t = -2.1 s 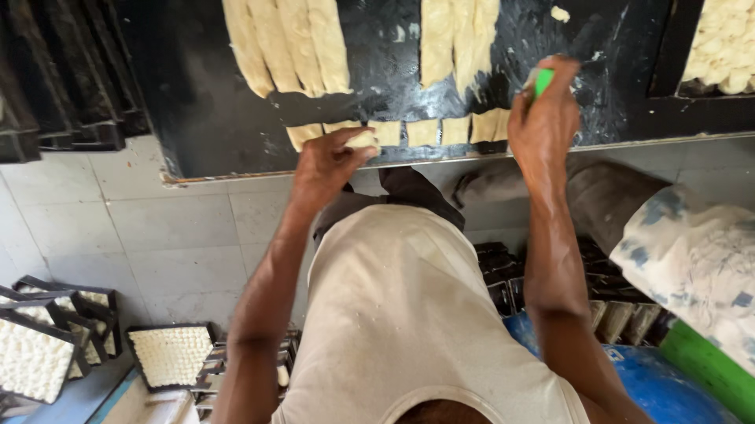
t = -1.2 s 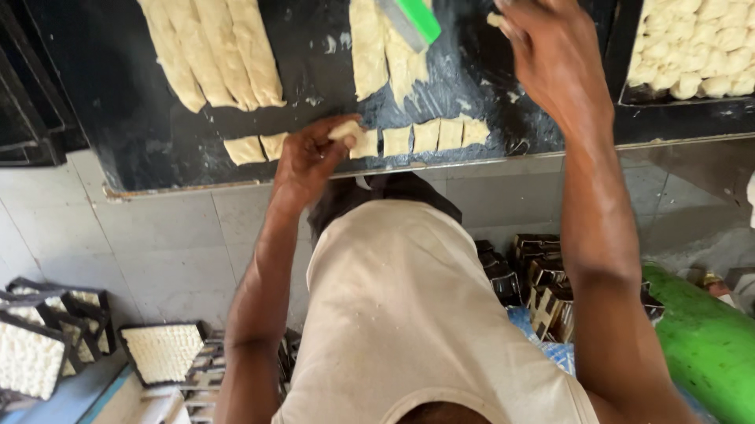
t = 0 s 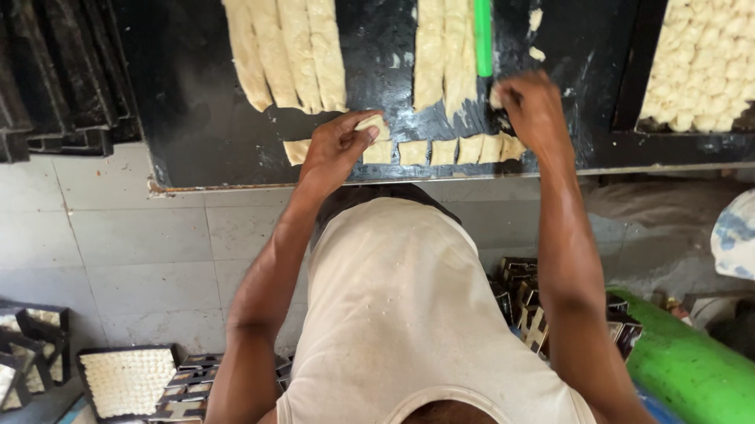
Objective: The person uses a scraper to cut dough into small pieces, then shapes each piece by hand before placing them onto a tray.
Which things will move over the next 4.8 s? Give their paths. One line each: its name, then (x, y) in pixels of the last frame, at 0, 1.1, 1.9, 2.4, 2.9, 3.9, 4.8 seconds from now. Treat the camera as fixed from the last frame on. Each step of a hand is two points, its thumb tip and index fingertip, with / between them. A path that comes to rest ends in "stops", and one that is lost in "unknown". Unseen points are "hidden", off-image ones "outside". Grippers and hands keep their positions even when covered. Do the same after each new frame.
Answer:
small dough piece: (373, 126) (405, 132) (531, 97) (737, 71) hidden hidden hidden
small dough piece: (507, 147) (507, 147) (507, 147) (507, 147) (507, 147) (454, 70) (460, 123)
left hand: (374, 131)/(378, 115) (403, 140)/(409, 121) (528, 96)/(538, 96) (653, 27)/outside (457, 43)/(451, 44) (456, 80)/(452, 62) (450, 129)/(466, 112)
right hand: (510, 87)/(506, 79) (416, 134)/(418, 114) (528, 117)/(537, 88) (725, 77)/(728, 81) unknown

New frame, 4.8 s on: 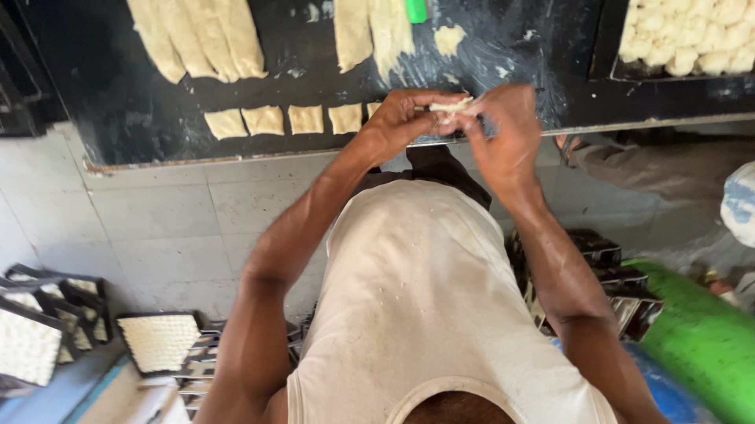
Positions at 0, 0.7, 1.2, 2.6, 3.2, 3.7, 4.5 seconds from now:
small dough piece: (449, 110) (621, 75) hidden hidden hidden hidden hidden
small dough piece: (488, 83) (488, 83) (488, 83) (356, 116) (411, 88) (566, 59) hidden
small dough piece: (374, 111) (374, 111) (374, 111) (374, 111) (374, 111) (374, 111) (359, 102)
left hand: (442, 116)/(458, 97) (569, 91)/(587, 80) outside (371, 118)/(389, 92) (412, 93)/(414, 76) (518, 76)/(537, 75) (378, 99)/(384, 77)
right hand: (461, 120)/(467, 104) (586, 98)/(609, 76) outside (391, 134)/(377, 119) (438, 160)/(423, 145) (528, 101)/(537, 75) outside

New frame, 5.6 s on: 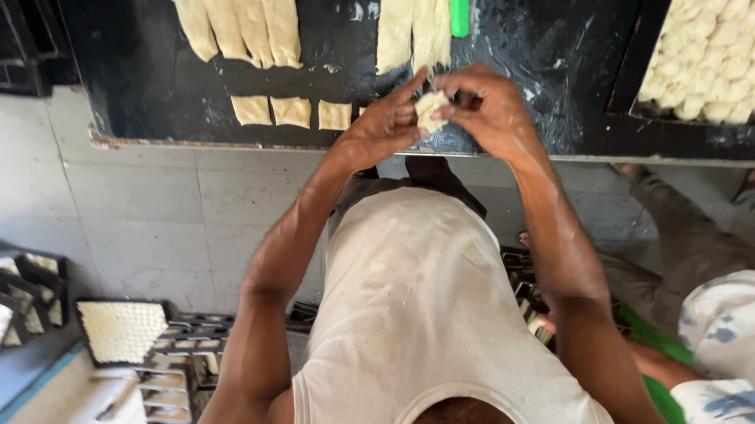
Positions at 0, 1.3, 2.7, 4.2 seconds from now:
small dough piece: (432, 111) (548, 74) hidden hidden
small dough piece: (408, 90) (408, 90) (354, 98) (414, 114)
left hand: (421, 126)/(425, 85) (516, 84)/(528, 74) (347, 122)/(355, 108) (406, 135)/(420, 108)
right hand: (435, 115)/(433, 93) (526, 116)/(535, 82) outside (422, 124)/(442, 107)

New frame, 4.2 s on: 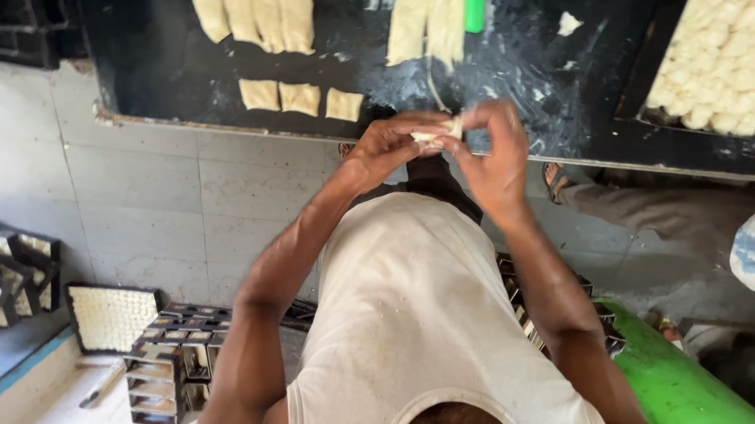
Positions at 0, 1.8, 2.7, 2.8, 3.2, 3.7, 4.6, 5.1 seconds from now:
small dough piece: (343, 105) (338, 95) (327, 138) (331, 146) (356, 125) (392, 134) (551, 72) hidden
left hand: (426, 151)/(442, 126) (354, 100)/(370, 85) (318, 148)/(320, 128) (320, 152)/(323, 133) (351, 135)/(351, 118) (391, 143)/(408, 124) (570, 53)/(585, 41) outside

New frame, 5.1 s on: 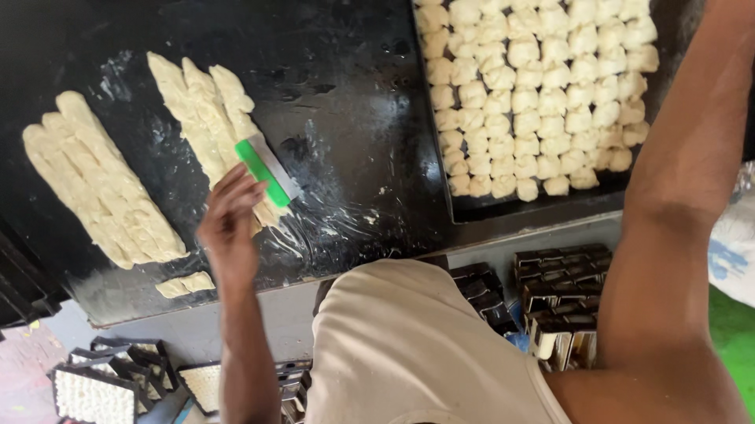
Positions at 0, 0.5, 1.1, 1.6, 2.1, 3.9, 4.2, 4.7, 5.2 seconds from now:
small dough piece: (198, 281) (199, 266) (221, 262) (295, 291) (290, 289) hidden hidden hidden hidden
small dough piece: (171, 287) (171, 287) (171, 287) (171, 287) (171, 287) (133, 286) (113, 306) (243, 297) (251, 300)
left hand: (245, 195)/(254, 183) (197, 290)/(188, 278) (200, 300)/(200, 271) (278, 331)/(252, 287) (267, 331)/(263, 329) (124, 292)/(113, 278) (118, 309)/(103, 311) (226, 313)/(232, 293) (225, 320)/(232, 300)
right hand: (649, 3)/outside (432, 80)/(422, 78) (278, 250)/(264, 244) (287, 311)/(279, 296) (291, 314)/(286, 294) (444, 88)/(438, 102) (240, 210)/(234, 192) (227, 323)/(223, 317) (236, 321)/(229, 318)

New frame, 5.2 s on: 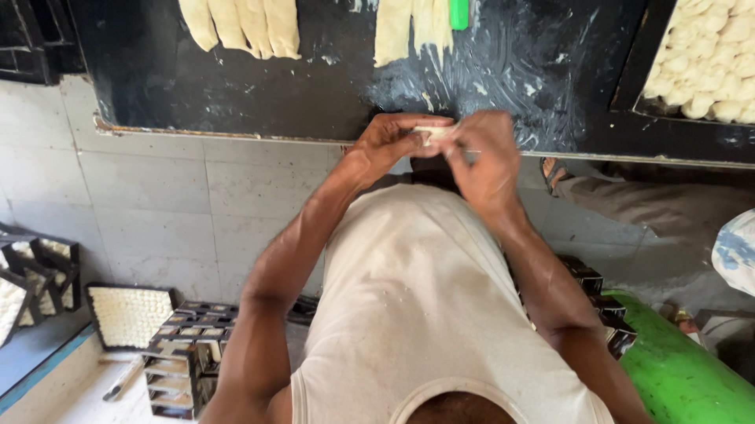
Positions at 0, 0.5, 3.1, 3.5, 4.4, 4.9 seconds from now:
small dough piece: (434, 135) (389, 117) hidden hidden hidden hidden
long dough strip: (393, 31) (393, 31) (441, 20) (460, 112) (473, 103) (452, 127)
left hand: (425, 136)/(443, 115) (391, 126)/(383, 111) (387, 95)/(362, 18) (417, 110)/(441, 76) (413, 96)/(397, 82) (350, 122)/(354, 92)
right hand: (441, 140)/(454, 125) (422, 52)/(410, 39) outside (520, 158)/(519, 125) (549, 128)/(562, 97) (422, 181)/(457, 112)

